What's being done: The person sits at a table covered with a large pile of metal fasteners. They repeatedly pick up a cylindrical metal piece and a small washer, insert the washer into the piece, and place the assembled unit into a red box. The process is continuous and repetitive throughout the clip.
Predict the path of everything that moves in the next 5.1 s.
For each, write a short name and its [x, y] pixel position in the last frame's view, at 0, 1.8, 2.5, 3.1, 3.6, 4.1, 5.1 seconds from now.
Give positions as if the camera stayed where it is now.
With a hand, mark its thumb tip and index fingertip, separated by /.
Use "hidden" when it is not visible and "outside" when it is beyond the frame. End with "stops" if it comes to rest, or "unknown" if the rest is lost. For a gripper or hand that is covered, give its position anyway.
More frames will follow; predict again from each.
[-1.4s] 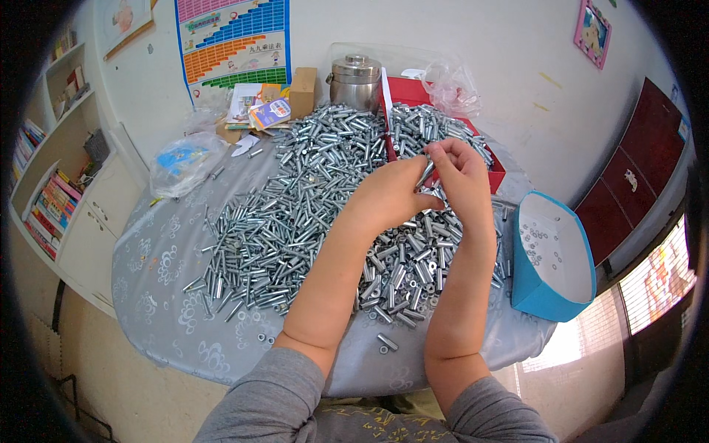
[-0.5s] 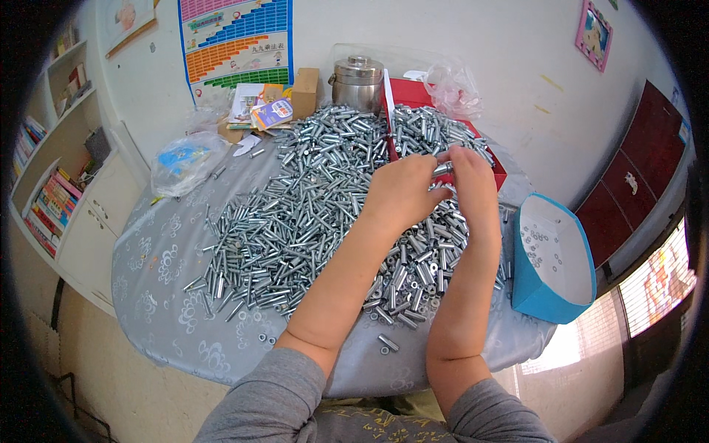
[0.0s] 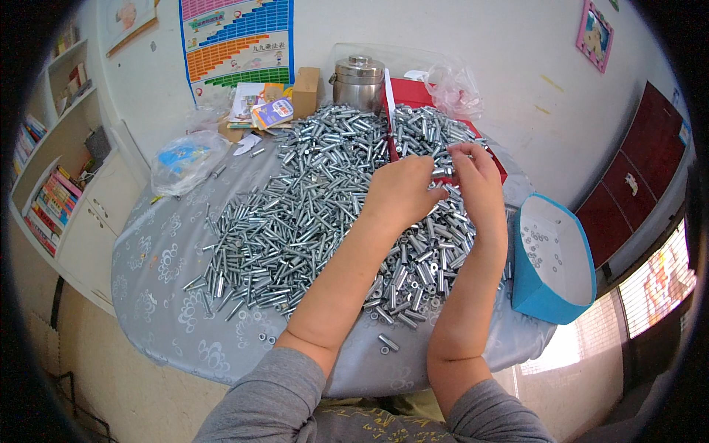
metal sleeve anchor bolt: [439, 174] [367, 277] stops
left hand: [444, 193]/[422, 180] [373, 289]/[356, 273] [377, 297]/[364, 274] stops
right hand: [458, 163]/[449, 155] [374, 281]/[371, 269] [378, 275]/[384, 287] [379, 279]/[376, 268] stops

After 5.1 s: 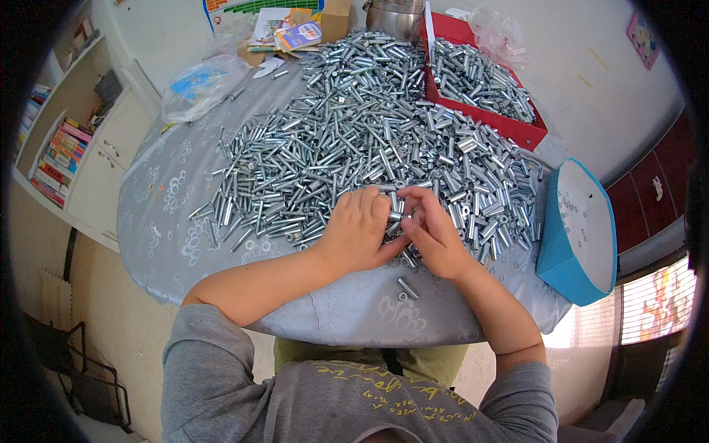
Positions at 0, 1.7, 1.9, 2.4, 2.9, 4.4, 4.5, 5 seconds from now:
left hand: [401, 237]/[386, 204] [402, 235]/[381, 203] [402, 232]/[381, 200] [401, 235]/[387, 206] [401, 230]/[387, 194] [403, 230]/[372, 158] [403, 229]/[372, 159] [404, 229]/[376, 164]
right hand: [404, 219]/[401, 197] [407, 217]/[405, 197] [414, 205]/[418, 184] [400, 219]/[408, 218] [406, 212]/[414, 193] [423, 194]/[447, 156] unknown

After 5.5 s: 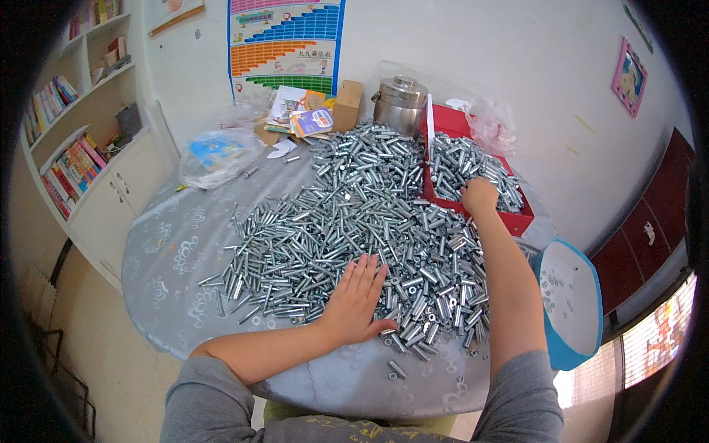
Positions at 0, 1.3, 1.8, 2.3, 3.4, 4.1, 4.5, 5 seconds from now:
right hand: [468, 192]/[470, 191] [374, 293]/[379, 278] [381, 291]/[378, 286] [384, 285]/[388, 282] [394, 284]/[390, 274] [392, 286]/[387, 273] [387, 291]/[380, 278] [393, 282]/[385, 270]

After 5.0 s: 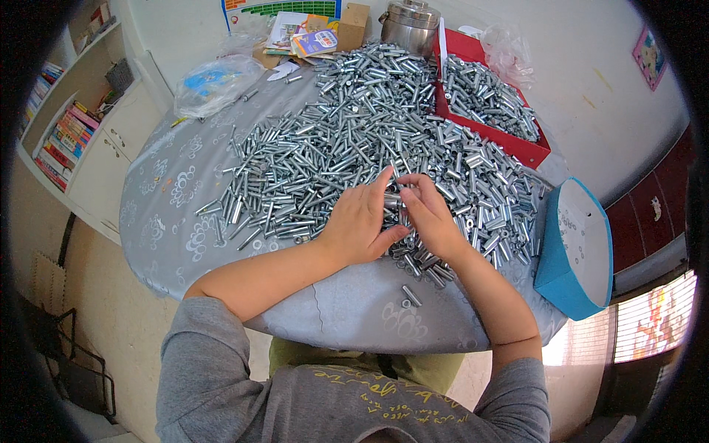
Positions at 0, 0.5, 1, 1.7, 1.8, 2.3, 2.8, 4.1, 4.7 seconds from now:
left hand: [408, 232]/[387, 166] [408, 231]/[385, 166] [408, 233]/[387, 167] [405, 229]/[384, 166] [405, 228]/[384, 165] [406, 228]/[383, 164] [408, 231]/[387, 166] [413, 238]/[406, 183] [423, 258]/[436, 221]
right hand: [405, 198]/[396, 185] [402, 198]/[395, 185] [407, 198]/[394, 188] [404, 197]/[394, 187] [406, 195]/[399, 184] [413, 192]/[414, 185] [399, 203]/[394, 202] [502, 134]/[515, 116] [500, 112]/[493, 93]

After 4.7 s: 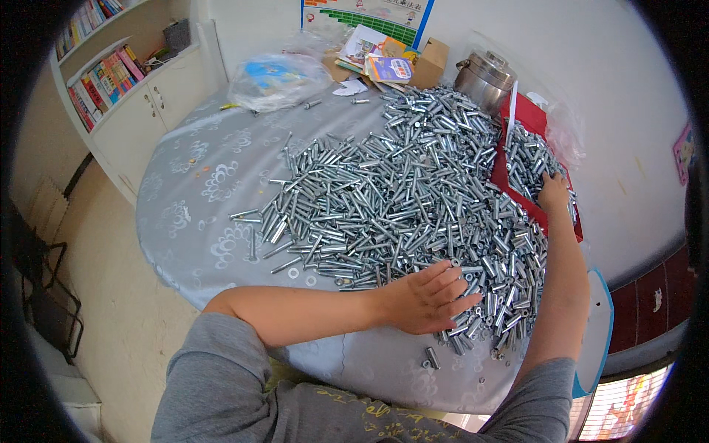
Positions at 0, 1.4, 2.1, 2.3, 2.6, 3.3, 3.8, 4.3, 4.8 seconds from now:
metal sleeve anchor bolt: hidden [445, 276] [432, 286] [430, 282] [431, 277] [440, 280] [435, 295] [433, 299] [432, 289]
left hand: [452, 323]/[478, 296] [442, 326]/[448, 259] [434, 326]/[446, 268] [430, 323]/[443, 269] [429, 311]/[432, 266] [445, 319]/[447, 247] [443, 312]/[447, 248] [442, 313]/[444, 250] [442, 299]/[440, 243]
right hand: [546, 189]/[544, 169] [433, 284]/[444, 281] [426, 297]/[443, 285] [423, 293]/[439, 275] [441, 294]/[453, 271] [449, 286]/[445, 271] [441, 290]/[444, 266] [444, 290]/[457, 259] [442, 287]/[450, 261]

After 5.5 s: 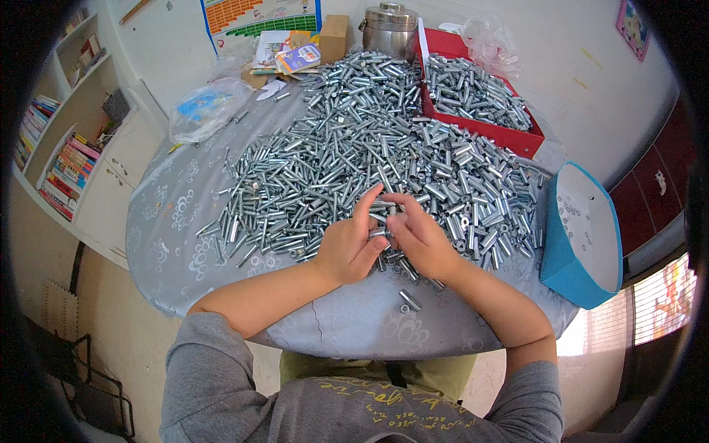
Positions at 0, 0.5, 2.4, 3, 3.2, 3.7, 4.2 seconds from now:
left hand: [389, 241]/[370, 185] [390, 240]/[372, 186] [389, 235]/[374, 187] [390, 238]/[376, 187] [390, 236]/[375, 186] [389, 236]/[376, 187] [385, 220]/[372, 187]
right hand: [390, 227]/[388, 200] [393, 225]/[386, 210] [386, 225]/[377, 217] [386, 238]/[381, 218] [396, 222]/[393, 217] [390, 236]/[381, 217] [401, 223]/[400, 211]

